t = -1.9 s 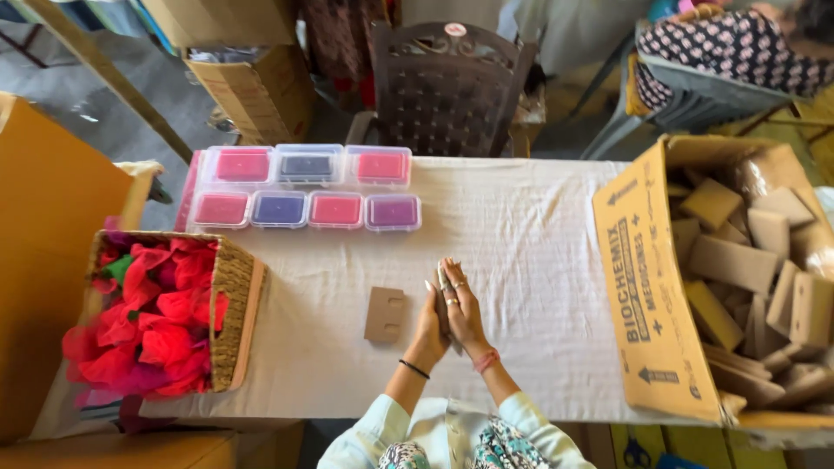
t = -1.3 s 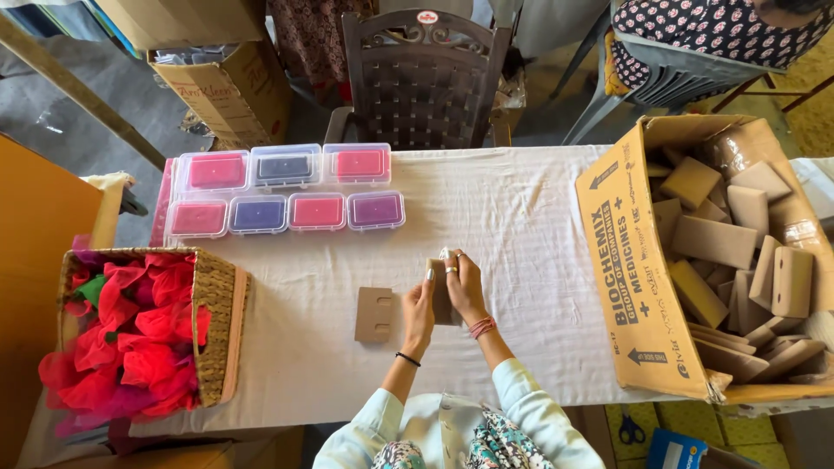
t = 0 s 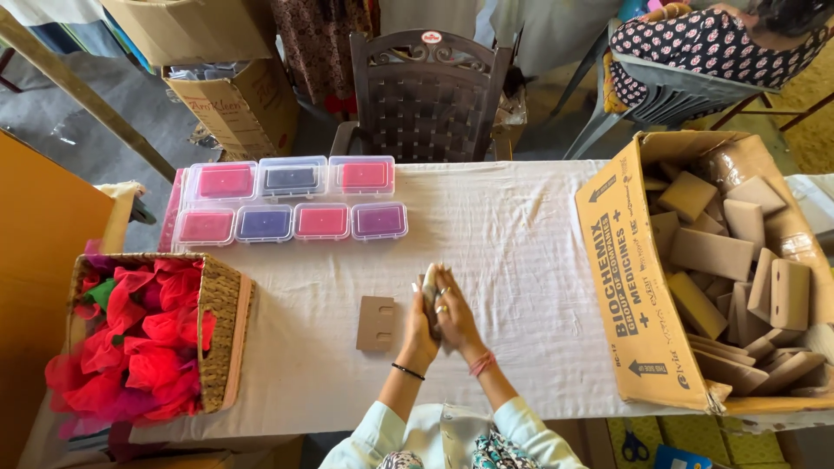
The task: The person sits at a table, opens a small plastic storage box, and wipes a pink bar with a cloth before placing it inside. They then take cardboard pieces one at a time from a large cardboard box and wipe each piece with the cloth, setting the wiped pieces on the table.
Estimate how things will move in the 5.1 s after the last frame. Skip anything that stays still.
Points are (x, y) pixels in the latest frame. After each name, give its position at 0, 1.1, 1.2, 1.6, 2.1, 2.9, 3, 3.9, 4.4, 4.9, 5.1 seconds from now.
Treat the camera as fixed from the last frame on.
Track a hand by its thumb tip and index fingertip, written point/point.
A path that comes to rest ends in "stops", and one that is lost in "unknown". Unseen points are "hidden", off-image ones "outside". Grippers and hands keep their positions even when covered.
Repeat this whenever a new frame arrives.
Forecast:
brown slotted cardboard piece: (431, 306) (428, 304) (427, 304) (425, 304) (423, 305) (428, 296) (420, 290) (448, 329) (432, 293) (441, 290) (421, 282)
white wiping cloth: (433, 280) (445, 290) (443, 296) (424, 286) (437, 275) (453, 286) (437, 299) (447, 283) (451, 298) (453, 271) (443, 282)
left hand: (415, 292)/(427, 278) (409, 287)/(423, 306) (408, 289)/(421, 302) (419, 299)/(426, 289) (406, 291)/(427, 282) (416, 286)/(410, 283) (407, 289)/(384, 275) (439, 300)/(450, 324) (412, 282)/(405, 275) (434, 296)/(449, 290) (404, 286)/(431, 278)
right hand: (443, 299)/(435, 267) (449, 286)/(441, 280) (443, 294)/(441, 280) (430, 301)/(424, 276) (431, 304)/(415, 272) (455, 282)/(443, 274) (441, 299)/(432, 283) (452, 277)/(449, 289) (457, 295)/(444, 289) (451, 283)/(446, 262) (432, 308)/(430, 281)

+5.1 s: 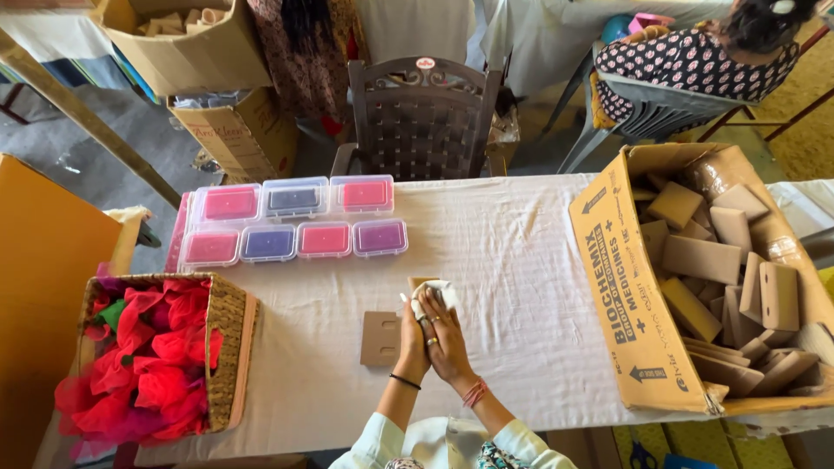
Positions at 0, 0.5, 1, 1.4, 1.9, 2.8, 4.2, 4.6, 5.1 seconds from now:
brown slotted cardboard piece: (421, 293) (427, 296) (479, 279) (483, 294) (488, 286) stops
brown slotted cardboard piece: (379, 337) (379, 337) (371, 337) (388, 324) (399, 327) (420, 333) (431, 321) (409, 308) (424, 298)
white wiping cloth: (442, 292) (453, 306) (490, 304) (475, 322) (419, 312) (412, 301) (465, 308) (426, 308) (395, 297)
left hand: (404, 297)/(430, 289) (415, 296)/(425, 306) (416, 327)/(385, 309) (397, 327)/(373, 311) (411, 318)/(431, 308) (408, 309)/(426, 297) (421, 320)/(436, 326) (397, 314)/(421, 309) (400, 304)/(424, 293)
right hand: (431, 318)/(430, 291) (455, 301)/(447, 301) (488, 302)/(488, 298) (475, 319)/(477, 309) (423, 320)/(420, 289) (423, 329)/(420, 297) (484, 283)/(471, 287) (434, 321)/(437, 297) (421, 330)/(414, 299)

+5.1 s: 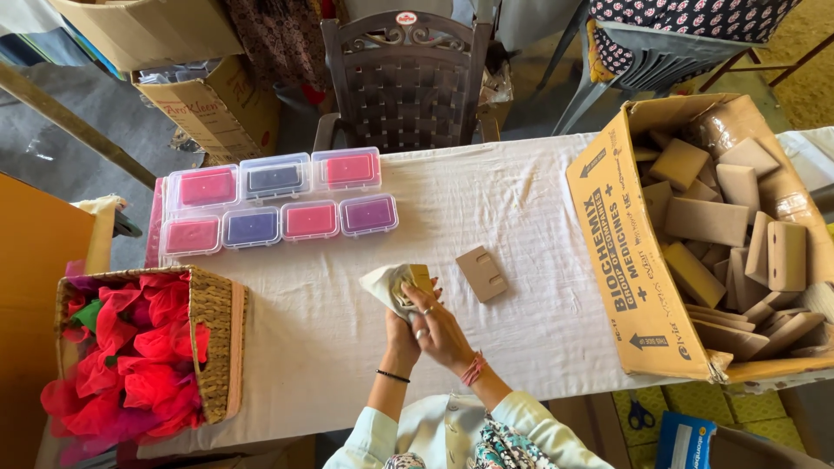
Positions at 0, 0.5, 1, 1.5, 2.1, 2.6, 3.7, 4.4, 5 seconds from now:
brown slotted cardboard piece: (418, 285) (418, 290) (438, 288) (429, 295) (417, 303) (428, 311) (427, 304) (415, 293) (423, 310)
white wiping cloth: (388, 285) (399, 290) (407, 282) (412, 284) (416, 262) (455, 293) (412, 292) (396, 291) (440, 285)
left hand: (394, 290)/(419, 277) (400, 297)/(420, 285) (412, 303)/(430, 292) (403, 301)/(424, 293) (402, 298)/(419, 286) (414, 299)/(420, 312) (392, 291)/(432, 281) (379, 291)/(420, 282) (415, 299)/(420, 294)
right hand: (417, 318)/(408, 286) (417, 317)/(405, 286) (420, 317)/(422, 316) (415, 310)/(402, 288) (424, 307)/(413, 273) (463, 278)/(454, 284) (424, 320)/(422, 324) (413, 325)/(404, 294) (454, 288)/(449, 273)

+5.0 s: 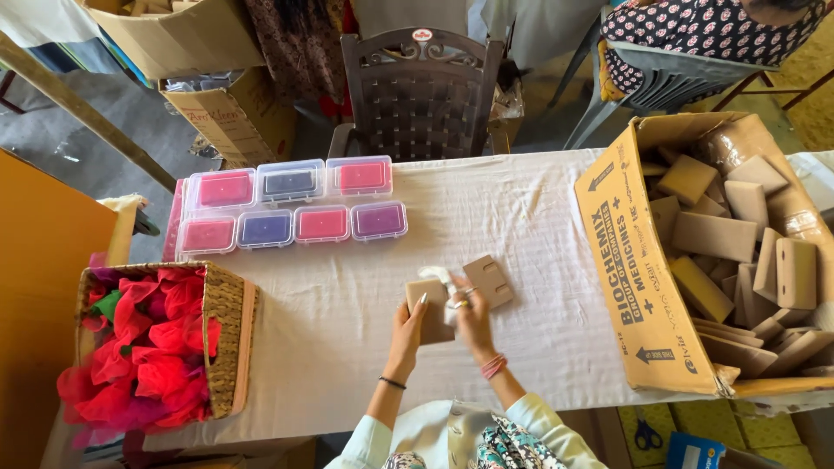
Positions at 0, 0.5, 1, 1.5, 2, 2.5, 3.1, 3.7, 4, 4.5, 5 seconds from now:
brown slotted cardboard piece: (430, 311) (435, 310) (426, 309) (420, 299) (415, 315) (440, 318) (417, 304) (414, 314) (398, 292) hidden hidden
white wiping cloth: (447, 287) (448, 272) (429, 268) (430, 265) (413, 284) (443, 283) (433, 296) (435, 271) (421, 284) (422, 292) (424, 277)
left hand: (422, 300)/(427, 295) (426, 299)/(415, 279) (414, 297)/(434, 287) (406, 297)/(420, 282) (380, 294)/(422, 284) (419, 302)/(436, 297) (414, 303)/(411, 293) (407, 308)/(403, 297) (392, 294)/(397, 287) (416, 287)/(405, 266) (392, 288)/(424, 284)
right hand: (461, 290)/(456, 276) (448, 298)/(446, 281) (436, 306)/(430, 276) (439, 304)/(435, 283) (431, 313)/(424, 280) (469, 298)/(466, 267) (442, 316)/(434, 291) (427, 316)/(414, 288) (427, 331)/(408, 302) (433, 306)/(423, 278) (423, 311)/(410, 279)

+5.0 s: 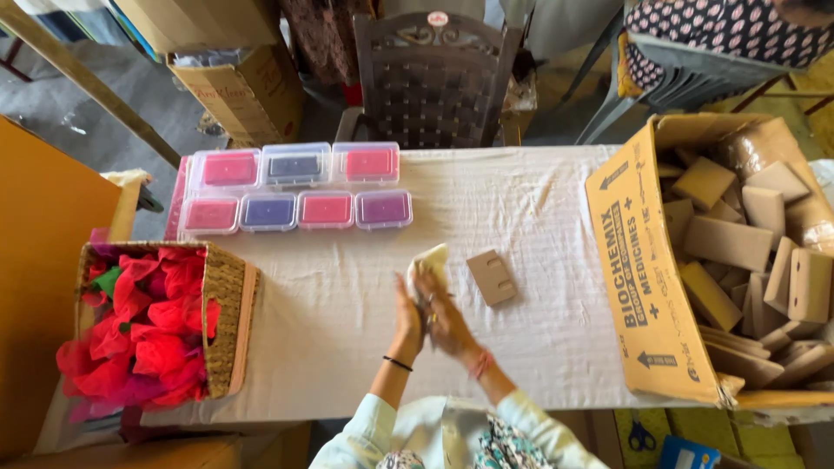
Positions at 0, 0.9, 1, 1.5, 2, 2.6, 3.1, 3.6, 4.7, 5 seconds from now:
brown slotted cardboard piece: hidden (432, 269) (432, 268) (434, 268) (436, 267) (444, 318) (409, 287) (394, 293) (460, 266) (463, 270)
white wiping cloth: (429, 270) (455, 274) (448, 284) (433, 264) (405, 262) (440, 276) (438, 312) (471, 286) (529, 317) (529, 318)
left hand: (396, 278)/(428, 276) (426, 271)/(427, 265) (424, 271)/(399, 255) (409, 276)/(432, 269) (387, 271)/(419, 266) (442, 294)/(441, 310) (392, 283)/(402, 284) (383, 290)/(395, 272) (470, 277)/(453, 228) (466, 291)/(457, 244)
right hand: (426, 304)/(414, 271) (461, 281)/(456, 266) (453, 297)/(450, 272) (435, 307)/(435, 276) (414, 286)/(410, 263) (456, 273)/(455, 270) (449, 314)/(435, 300) (476, 300)/(488, 288) (546, 313)/(537, 307) (546, 314)/(538, 309)

